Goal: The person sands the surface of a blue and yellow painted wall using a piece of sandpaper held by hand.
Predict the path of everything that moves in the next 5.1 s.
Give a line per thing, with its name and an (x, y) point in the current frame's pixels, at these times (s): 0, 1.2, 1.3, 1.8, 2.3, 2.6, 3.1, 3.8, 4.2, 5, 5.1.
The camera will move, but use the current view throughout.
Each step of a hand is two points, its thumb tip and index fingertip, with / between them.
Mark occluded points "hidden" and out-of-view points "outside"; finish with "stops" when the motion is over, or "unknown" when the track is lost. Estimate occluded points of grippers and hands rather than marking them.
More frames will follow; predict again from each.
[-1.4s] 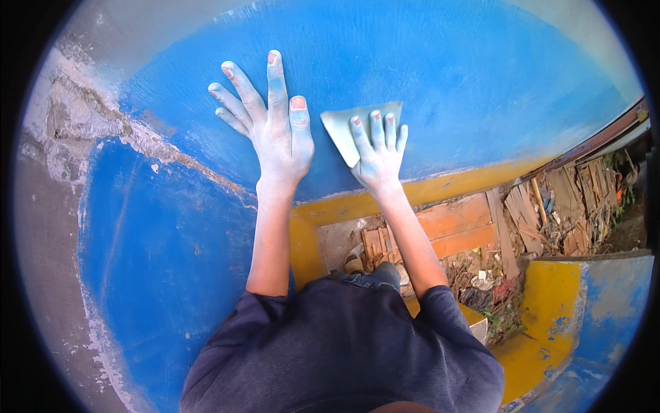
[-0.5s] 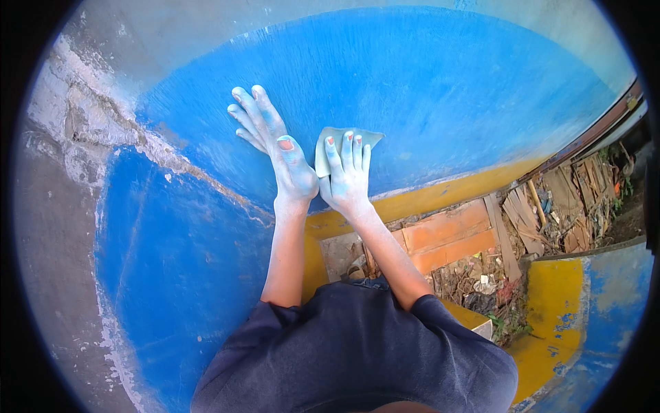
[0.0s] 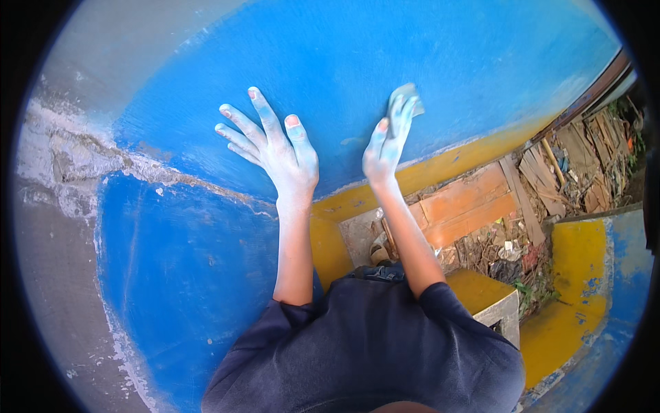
pale green sandpaper sheet: (405, 103) (410, 131) (444, 123) (477, 106) (488, 88) (534, 75) (549, 58) (525, 64) (544, 65) (528, 97) (553, 86)
left hand: (298, 116)/(251, 90) (347, 123)/(307, 91) (349, 124)/(309, 92) (372, 117)/(318, 91) (441, 95)/(391, 61) (472, 88)/(439, 52) (477, 81)/(461, 46) unknown
right hand: (375, 130)/(390, 104) (397, 140)/(409, 128) (429, 126)/(436, 118) (454, 107)/(470, 103) (472, 95)/(485, 87) (513, 75)/(525, 72) (529, 62)/(542, 56) (512, 77)/(525, 54) (533, 73)/(543, 58) (525, 96)/(530, 91) (546, 87)/(547, 83)

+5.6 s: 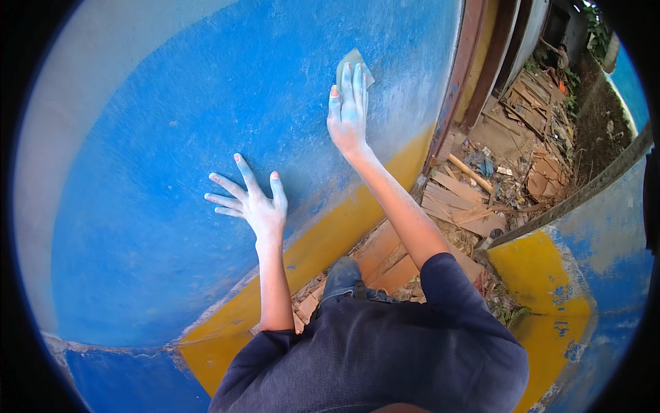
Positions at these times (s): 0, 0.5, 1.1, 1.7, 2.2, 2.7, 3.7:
pale green sandpaper sheet: (354, 73) (331, 95) (371, 118) (419, 18) outside (404, 46) (360, 123)
right hand: (320, 109)/(327, 80) (328, 116)/(322, 90) (368, 129)/(365, 110) (402, 42)/(404, 20) (410, 12)/outside (408, 54)/(402, 30) (361, 140)/(353, 111)

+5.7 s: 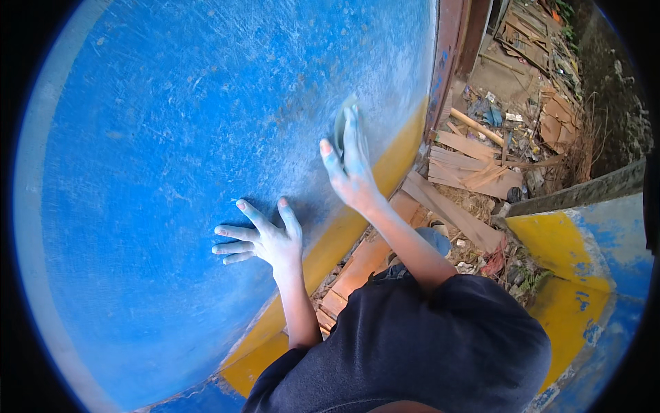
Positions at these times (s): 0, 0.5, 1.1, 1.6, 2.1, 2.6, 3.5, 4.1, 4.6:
pale green sandpaper sheet: (348, 122) (352, 121) (416, 14) outside outside outside (189, 139) (271, 124) (149, 192)
left hand: (283, 201)/(237, 199) (288, 193)/(241, 192) (352, 124)/(307, 110) (310, 39)/(273, 12) unknown
right hand: (323, 141)/(354, 104) (329, 146)/(354, 115) (383, 43)/(388, 14) outside outside unknown

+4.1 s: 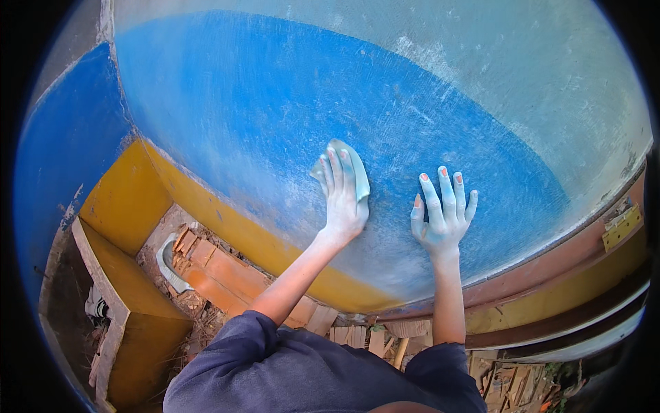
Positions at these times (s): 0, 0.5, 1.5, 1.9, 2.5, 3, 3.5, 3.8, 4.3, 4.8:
pale green sandpaper sheet: (342, 169) (291, 94) (305, 180) (224, 107) (273, 178) (299, 174) (312, 138) (374, 222) (337, 174) (307, 154)
left hand: (360, 184)/(341, 152) (320, 103)/(288, 73) (320, 194)/(300, 168) (248, 113)/(224, 96) (282, 195)/(272, 164) (309, 189)/(295, 159) (336, 151)/(307, 123) (382, 237)/(369, 208) (359, 190)/(332, 164) (330, 164)/(299, 141)
right hand: (422, 196)/(423, 176) (409, 210)/(403, 195) (356, 188)/(352, 174) (311, 168)/(306, 151) (327, 177)/(320, 156) (387, 194)/(388, 171) (429, 223)/(432, 203) (428, 226)/(428, 205) (414, 224)/(423, 200) (413, 222)/(426, 199)

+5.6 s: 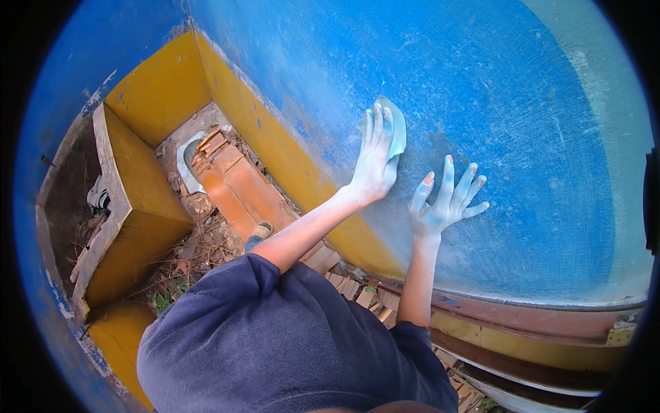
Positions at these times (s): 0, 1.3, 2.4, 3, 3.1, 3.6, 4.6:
pale green sandpaper sheet: (385, 128) (432, 130) (465, 209) (560, 243) (591, 244) (554, 209) (422, 110)
left hand: (391, 152)/(383, 113) (379, 129)/(436, 112) (435, 172)/(460, 151) unknown
right hand: (431, 176)/(448, 156) (407, 150)/(428, 135) (511, 212)/(542, 223) (531, 231)/(566, 237) (557, 220)/(593, 227) (506, 189)/(545, 186) (424, 125)/(431, 92)

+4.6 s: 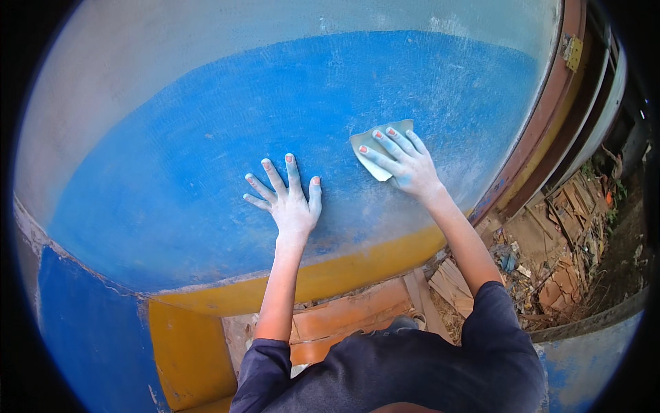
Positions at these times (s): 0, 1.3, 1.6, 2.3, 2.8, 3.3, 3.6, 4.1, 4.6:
pale green sandpaper sheet: (381, 148) (487, 119) (482, 119) (416, 106) (285, 59) (257, 66) (322, 12) (384, 109) (469, 81)
left hand: (315, 181)/(286, 156) (447, 142)/(437, 112) (448, 111)/(439, 84) (346, 148)/(325, 121) (279, 170)/(262, 144) (284, 174)/(269, 147) (286, 176)/(267, 149) (362, 166)/(323, 149) (436, 119)/(416, 89)
right hand: (388, 151)/(374, 134) (472, 133)/(477, 110) (470, 127)/(478, 102) (420, 123)/(408, 97) (297, 78)/(266, 46) (275, 97)/(236, 72) (310, 62)/(277, 33) (400, 113)/(376, 96) (471, 98)/(463, 84)

